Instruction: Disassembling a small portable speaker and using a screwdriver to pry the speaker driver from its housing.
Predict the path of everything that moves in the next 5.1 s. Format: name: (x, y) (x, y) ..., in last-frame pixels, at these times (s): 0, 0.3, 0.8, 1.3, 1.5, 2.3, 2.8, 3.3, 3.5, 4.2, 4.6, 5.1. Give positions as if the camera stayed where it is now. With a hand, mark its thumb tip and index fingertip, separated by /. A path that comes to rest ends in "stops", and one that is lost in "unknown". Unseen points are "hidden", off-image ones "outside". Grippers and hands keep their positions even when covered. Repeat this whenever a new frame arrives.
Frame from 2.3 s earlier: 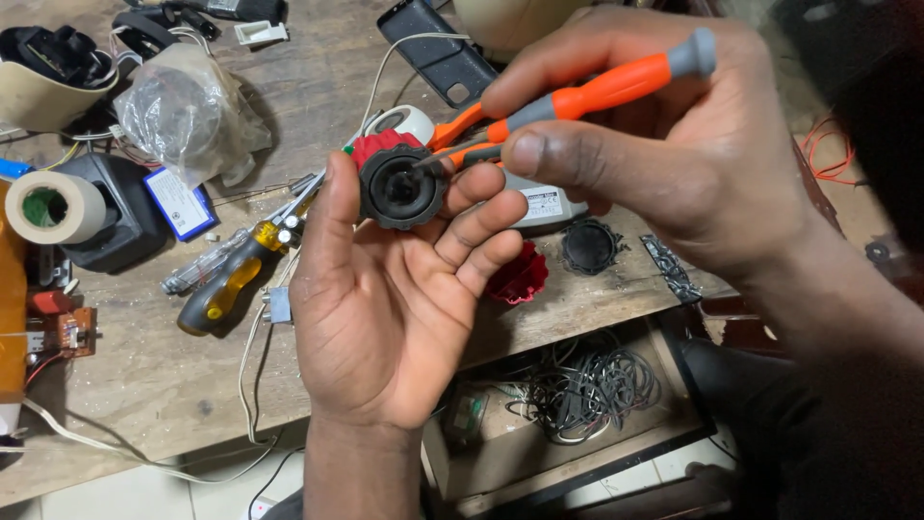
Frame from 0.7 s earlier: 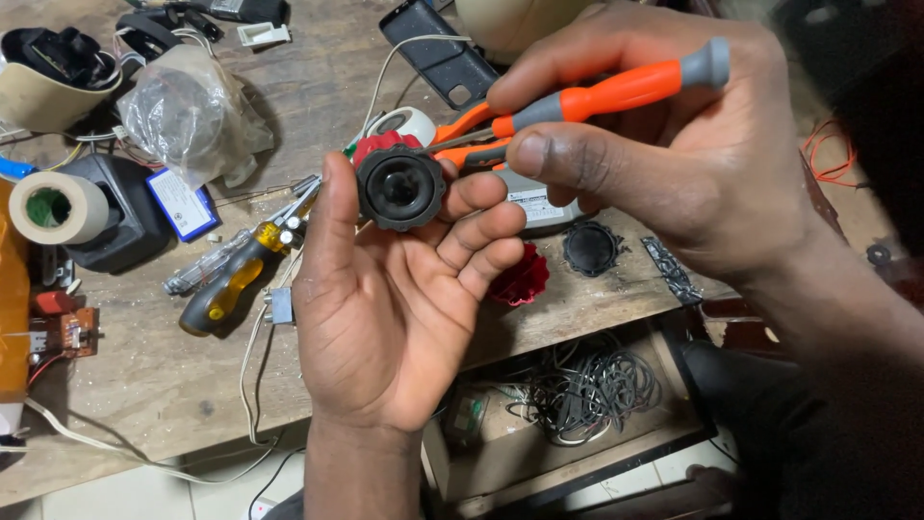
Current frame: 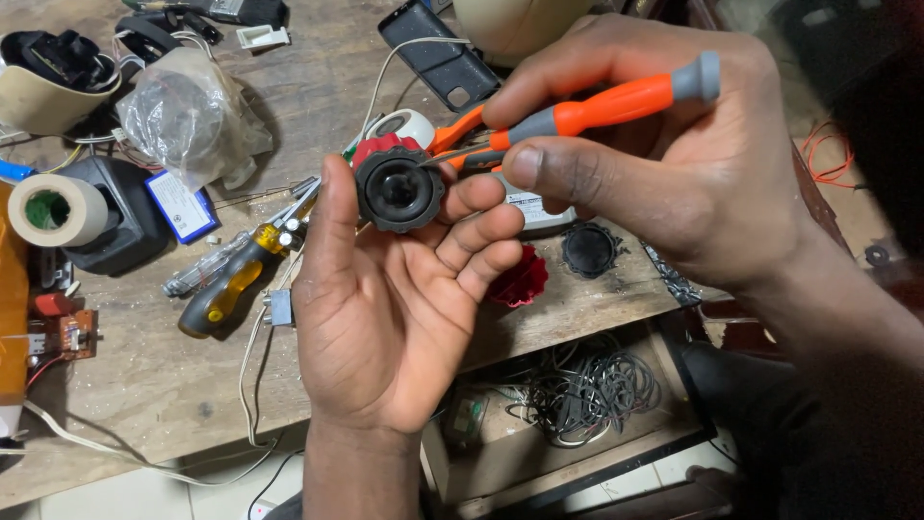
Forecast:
orange and grey precision screwdriver: (575, 117) (555, 159) (544, 146) (643, 48) (646, 62) (637, 195) (656, 69) (679, 57) (674, 64) (683, 100) (709, 122) (692, 160)
small red speaker housing with black driver: (397, 185) (401, 182) (415, 182) (476, 210) (478, 212) (478, 216) (491, 220) (503, 231) (499, 239) (478, 241) (478, 252) (481, 248)
small green circuit board: hidden (351, 157) (346, 172) (463, 247) (479, 256) (576, 277) (548, 269) (564, 265) (566, 264) (545, 257) (549, 273) (559, 282)
white strip of tape: hidden hidden hidden (415, 210) (421, 220) (419, 215) (440, 223) (462, 233) (459, 246) (456, 275) (429, 305) (423, 284)
left hand: (328, 170)/(462, 175) (324, 165)/(447, 163) (364, 175)/(442, 166) (511, 273)/(462, 144) (502, 271)/(427, 136) (521, 230)/(462, 150) (507, 240)/(488, 137) (524, 242)/(501, 166) (522, 245)/(490, 172) (503, 247)/(477, 184) (509, 247)/(485, 199) (512, 253)/(482, 192)
right hand: (505, 158)/(498, 114) (488, 199)/(483, 160) (530, 150)/(528, 142) (601, 57)/(558, 97) (576, 107)/(549, 138) (600, 238)/(564, 257) (616, 33)/(563, 135) (607, 37)/(603, 117) (598, 51)/(592, 105) (531, 166)/(588, 123) (544, 178)/(591, 146) (515, 191)/(559, 178)

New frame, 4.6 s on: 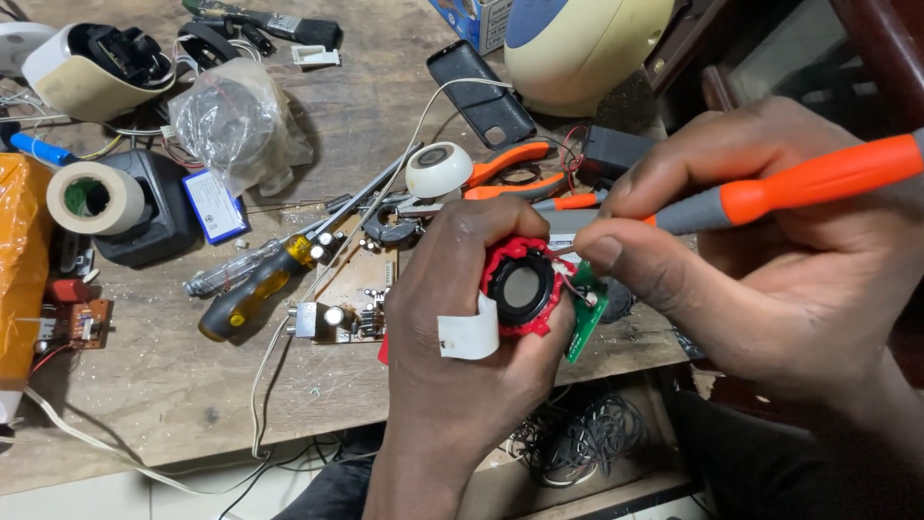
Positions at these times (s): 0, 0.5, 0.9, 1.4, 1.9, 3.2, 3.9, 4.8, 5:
orange and grey precision screwdriver: (748, 199) (733, 231) (694, 281) (733, 202) (702, 231) (711, 210) (680, 234) (690, 205) (696, 202)
small red speaker housing with black driver: (520, 287) (518, 283) (513, 283) (510, 297) (514, 290) (511, 312) (504, 308) (513, 308) (514, 309)
small green circuit board: (586, 315) (590, 323) (579, 334) (585, 330) (578, 319) (584, 336) (572, 331) (582, 331) (583, 331)
white strip of tape: (468, 332) (460, 310) (463, 298) (442, 332) (473, 320) (454, 345) (452, 337) stops
left hand: (547, 286)/(535, 240) (547, 290)/(527, 232) (548, 291)/(522, 245) (544, 304)/(526, 251) (529, 287)/(517, 249) (545, 306)/(532, 261) (534, 286)/(510, 264) (544, 298)/(536, 265) (546, 298)/(536, 264)
right hand: (589, 227)/(635, 204) (564, 236)/(607, 230) (544, 256)/(573, 243) (576, 237)/(618, 221) (553, 247)/(584, 241) (580, 253)/(597, 240) (555, 258)/(572, 253) (574, 247)/(594, 243) (578, 246)/(598, 243)

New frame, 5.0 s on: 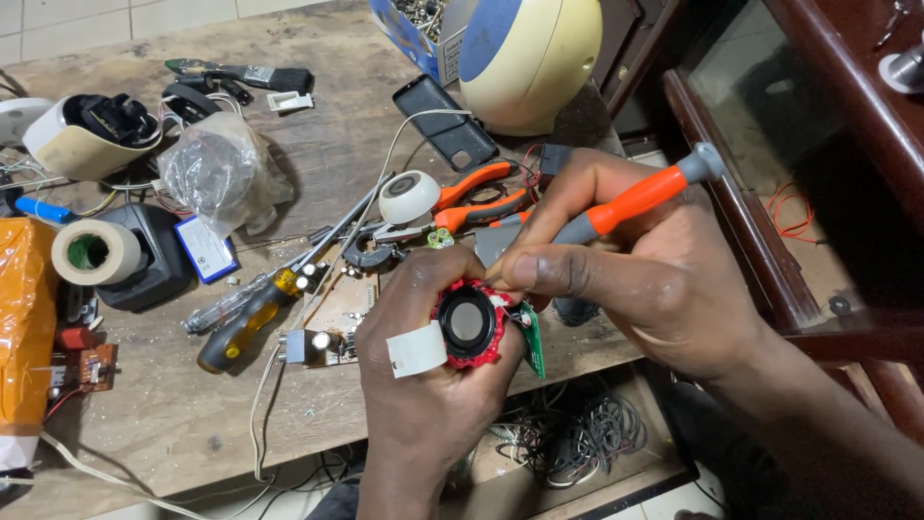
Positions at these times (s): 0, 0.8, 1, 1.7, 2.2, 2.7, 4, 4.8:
orange and grey precision screwdriver: (606, 217) (616, 169) (575, 230) (555, 251) (546, 246) (539, 248) (539, 225) (556, 213)
small red speaker housing with black driver: (468, 324) (436, 300) (445, 293) (457, 286) (463, 286) (468, 291) (456, 280) (455, 270)
small green circuit board: (531, 338) (503, 330) (509, 323) (511, 339) (510, 346) (514, 348) (426, 246) (419, 246)
white strip of tape: (416, 350) (371, 329) (378, 320) (396, 286) (401, 275) (405, 285) hidden hidden
left hand: (498, 310)/(482, 282) (511, 288)/(464, 252) (505, 288)/(465, 230) (495, 290)/(454, 249) (508, 300)/(469, 249) (518, 290)/(471, 251) (393, 245)/(509, 266) (386, 240)/(508, 252)
right hand: (509, 264)/(531, 259) (565, 162)/(559, 233) (512, 244)/(514, 242) (473, 272)/(491, 267) (469, 281)/(506, 267) (475, 282)/(512, 272) (484, 239)/(489, 262) (500, 213)/(496, 233)

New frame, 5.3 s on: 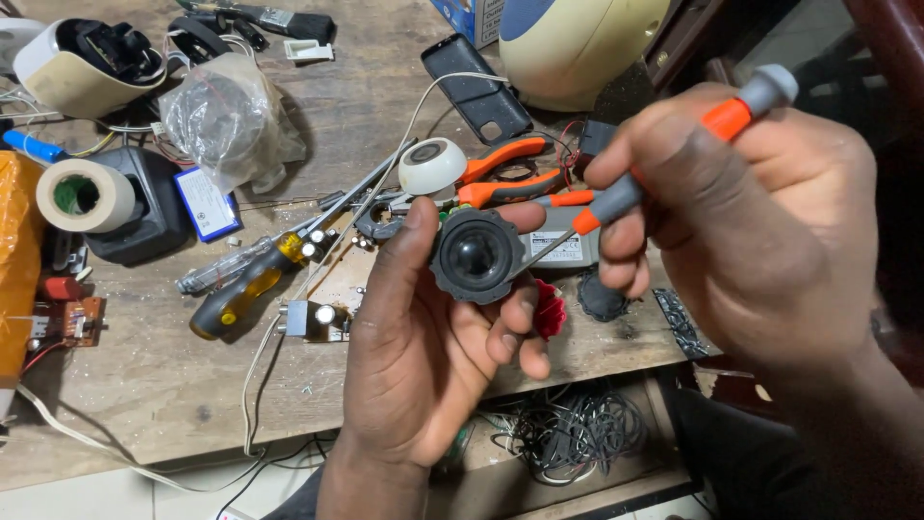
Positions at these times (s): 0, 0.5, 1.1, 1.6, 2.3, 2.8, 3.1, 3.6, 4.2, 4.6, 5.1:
orange and grey precision screwdriver: (653, 173) (654, 177) (651, 180) (659, 226) (691, 256) (699, 238) (711, 239) (724, 249) (738, 255) (721, 226) (701, 204)
small red speaker housing with black driver: (475, 256) (474, 255) (474, 253) (457, 250) (470, 238) (472, 236) (469, 238) (470, 241) stops
small green circuit board: (448, 211) (445, 209) hidden hidden hidden hidden hidden hidden hidden (374, 245) (373, 251)
left hand: (419, 207)/(545, 216) (419, 206)/(541, 216) (418, 207)/(538, 219) (402, 207)/(520, 214) (402, 210)/(519, 206) (393, 214)/(517, 198) (390, 217)/(520, 196) stops
right hand: (646, 114)/(601, 170) (628, 143)/(603, 182) (619, 152)/(602, 191) (622, 194)/(611, 224) (604, 244)/(598, 265) (616, 243)/(613, 241) (650, 239)/(634, 222) (659, 256)/(637, 240) (632, 255)/(616, 245) (628, 224)/(610, 220) (654, 212)/(625, 208)

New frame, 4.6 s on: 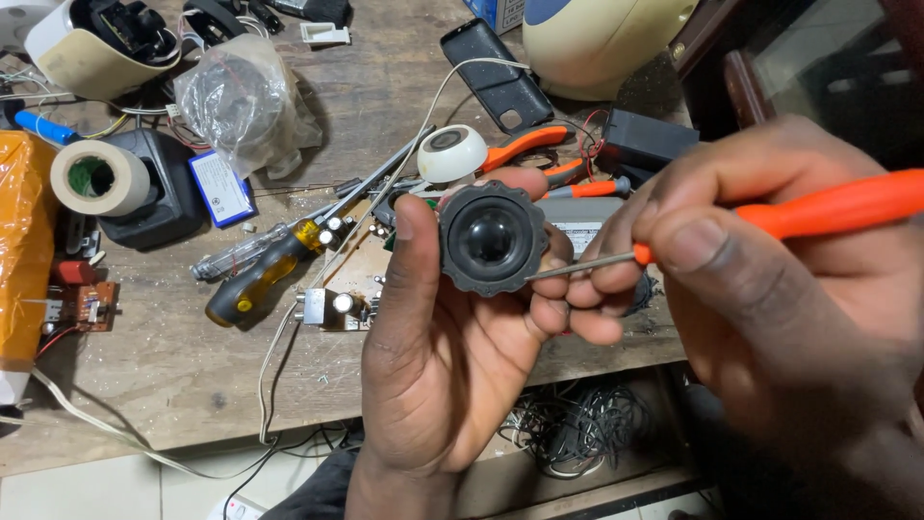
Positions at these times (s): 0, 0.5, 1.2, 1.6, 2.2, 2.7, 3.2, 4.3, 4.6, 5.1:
orange and grey precision screwdriver: (758, 224) (735, 200) (779, 295) (740, 342) (654, 413) (660, 379) (753, 302) (757, 327) (743, 338) (753, 374)
small red speaker housing with black driver: (489, 238) (490, 240) (487, 245) (477, 242) (467, 233) (469, 228) (475, 239) (473, 250) (467, 250) (460, 260)
small green circuit board: (390, 238) (389, 244) (387, 252) (379, 260) (382, 261) (384, 261) hidden hidden hidden (409, 220)
left hand: (406, 214)/(543, 185) (402, 214)/(545, 188) (402, 221)/(535, 180) (392, 229)/(511, 183) (383, 236)/(477, 178) (400, 244)/(473, 174) (391, 237)/(503, 169) (393, 237)/(506, 181) (386, 237)/(502, 183) (379, 233)/(519, 192)
right hand: (659, 220)/(636, 216) (685, 208)/(651, 203) (698, 304)/(649, 314) (636, 310)/(592, 334) (575, 343)/(579, 346) (586, 310)/(597, 304) (642, 283)/(582, 276) (659, 292)/(635, 304) (657, 309)/(633, 302) (653, 374)/(605, 356)

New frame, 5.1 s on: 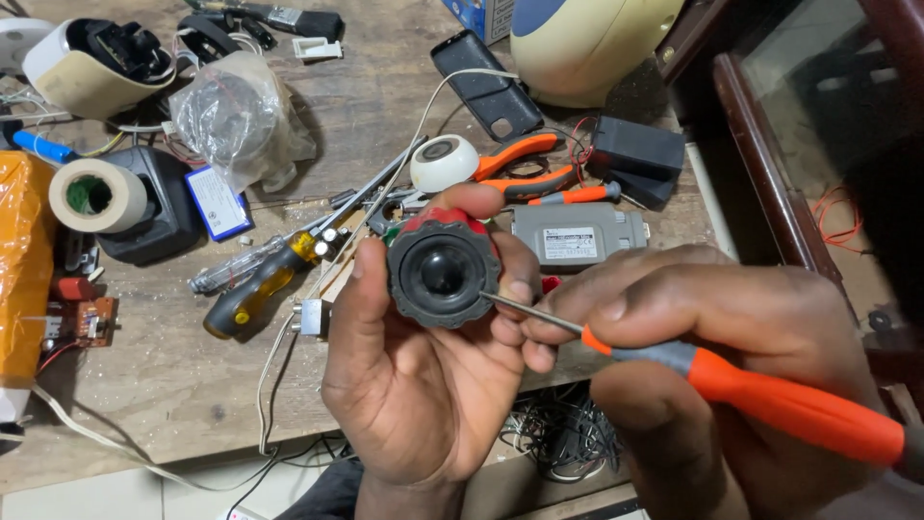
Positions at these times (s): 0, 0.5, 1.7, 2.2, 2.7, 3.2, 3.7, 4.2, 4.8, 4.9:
orange and grey precision screwdriver: (715, 376) (724, 360) (723, 336) (640, 183) (693, 219) (661, 182) (657, 183) (648, 179) (654, 187) (643, 188)
small red speaker housing with black driver: (443, 269) (451, 272) (455, 267) (559, 292) (534, 275) (497, 236) (500, 225) (501, 226) (503, 225) (495, 219)
small green circuit board: (393, 231) (402, 231) (400, 229) (479, 260) (546, 198) (578, 178) (582, 190) (582, 186) (586, 210) (575, 212)
white strip of tape: hidden hidden hidden hidden (519, 263) (482, 236) (489, 218) (483, 191) (475, 158) (464, 153)
left hand: (364, 244)/(499, 202) (373, 244)/(509, 207) (383, 241)/(514, 205) (585, 302)/(573, 256) (584, 288)/(536, 217) (534, 267)/(500, 181) (514, 259)/(468, 233) (523, 259)/(489, 195) (519, 268)/(455, 149) (522, 262)/(444, 140)
right hand: (617, 378)/(581, 360) (638, 337)/(618, 306) (639, 243)/(626, 255) (561, 217)/(534, 194) (585, 203)/(572, 157) (574, 188)/(568, 177) (575, 194)/(570, 180) (572, 195)/(565, 176) (591, 215)/(563, 196) (583, 219)/(560, 196)

